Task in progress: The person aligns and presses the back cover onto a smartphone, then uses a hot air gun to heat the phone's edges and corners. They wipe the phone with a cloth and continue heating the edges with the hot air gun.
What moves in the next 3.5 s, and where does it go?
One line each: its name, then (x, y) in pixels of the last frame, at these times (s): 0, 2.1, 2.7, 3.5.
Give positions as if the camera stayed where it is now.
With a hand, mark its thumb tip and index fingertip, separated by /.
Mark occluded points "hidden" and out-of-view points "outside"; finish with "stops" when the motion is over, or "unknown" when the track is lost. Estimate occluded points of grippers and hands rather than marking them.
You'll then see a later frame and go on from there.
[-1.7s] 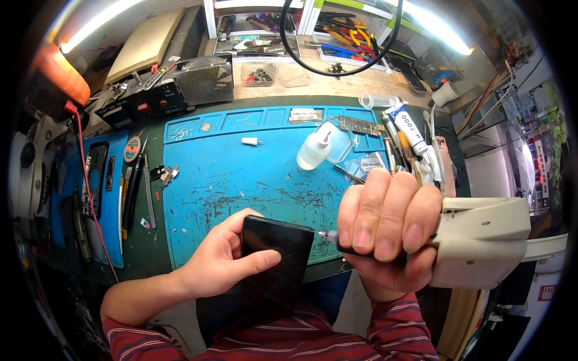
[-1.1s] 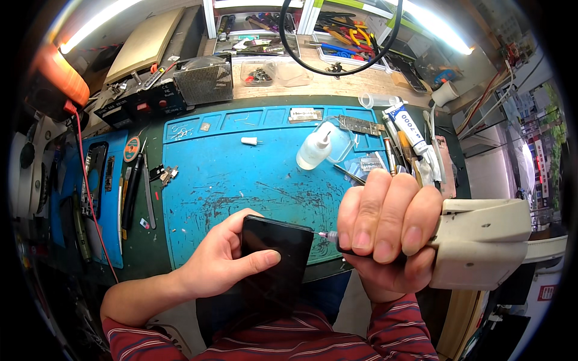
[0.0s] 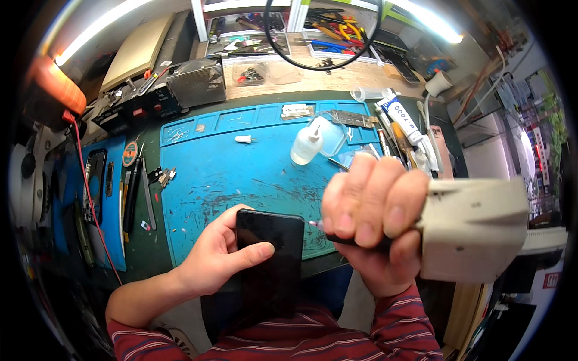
beige gun-style tool with black barrel and pink tip: (443, 230) (437, 229) (435, 230) (430, 231)
left hand: (269, 247)/(269, 222) (265, 240)/(268, 206) stops
right hand: (409, 265)/(392, 227) (406, 224)/(385, 201) (401, 229)/(380, 204) (395, 237)/(375, 208)

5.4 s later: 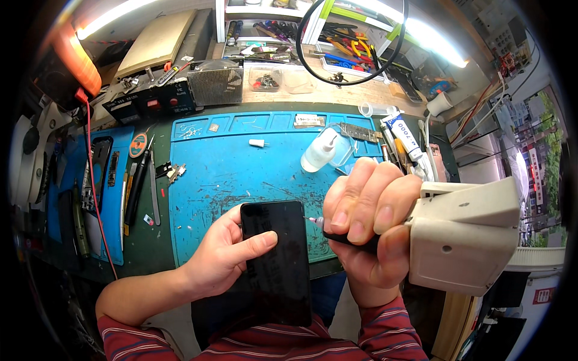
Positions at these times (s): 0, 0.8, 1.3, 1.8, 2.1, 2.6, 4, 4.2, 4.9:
beige gun-style tool with black barrel and pink tip: (430, 236) (428, 239) (425, 240) (424, 242) (423, 243) (422, 243) stops
left hand: (274, 236)/(277, 209) (274, 234)/(278, 207) (272, 233)/(278, 209) (272, 233)/(277, 208) (271, 233)/(276, 208) (270, 229)/(276, 207) (268, 225)/(275, 204) stops
right hand: (394, 250)/(380, 222) (393, 255)/(379, 226) (388, 257)/(376, 227) (388, 267)/(376, 233) (390, 271)/(376, 236) (385, 272)/(374, 238) (385, 277)/(374, 244) (386, 277)/(376, 245) (392, 277)/(377, 244)

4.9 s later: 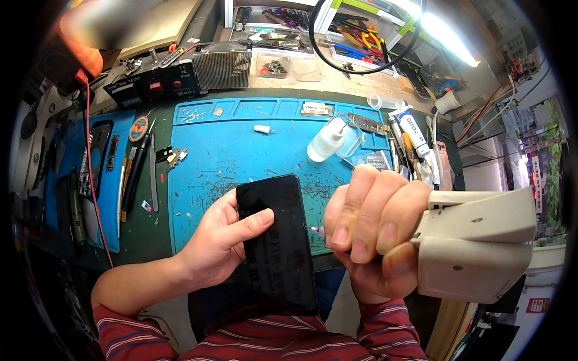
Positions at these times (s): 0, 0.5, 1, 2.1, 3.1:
beige gun-style tool with black barrel and pink tip: (438, 245) (438, 247) (438, 249) (439, 259) (438, 269)
right hand: (406, 275)/(390, 240) (405, 277)/(389, 242) (409, 278)/(390, 245) (407, 285)/(390, 254) (398, 298)/(390, 267)

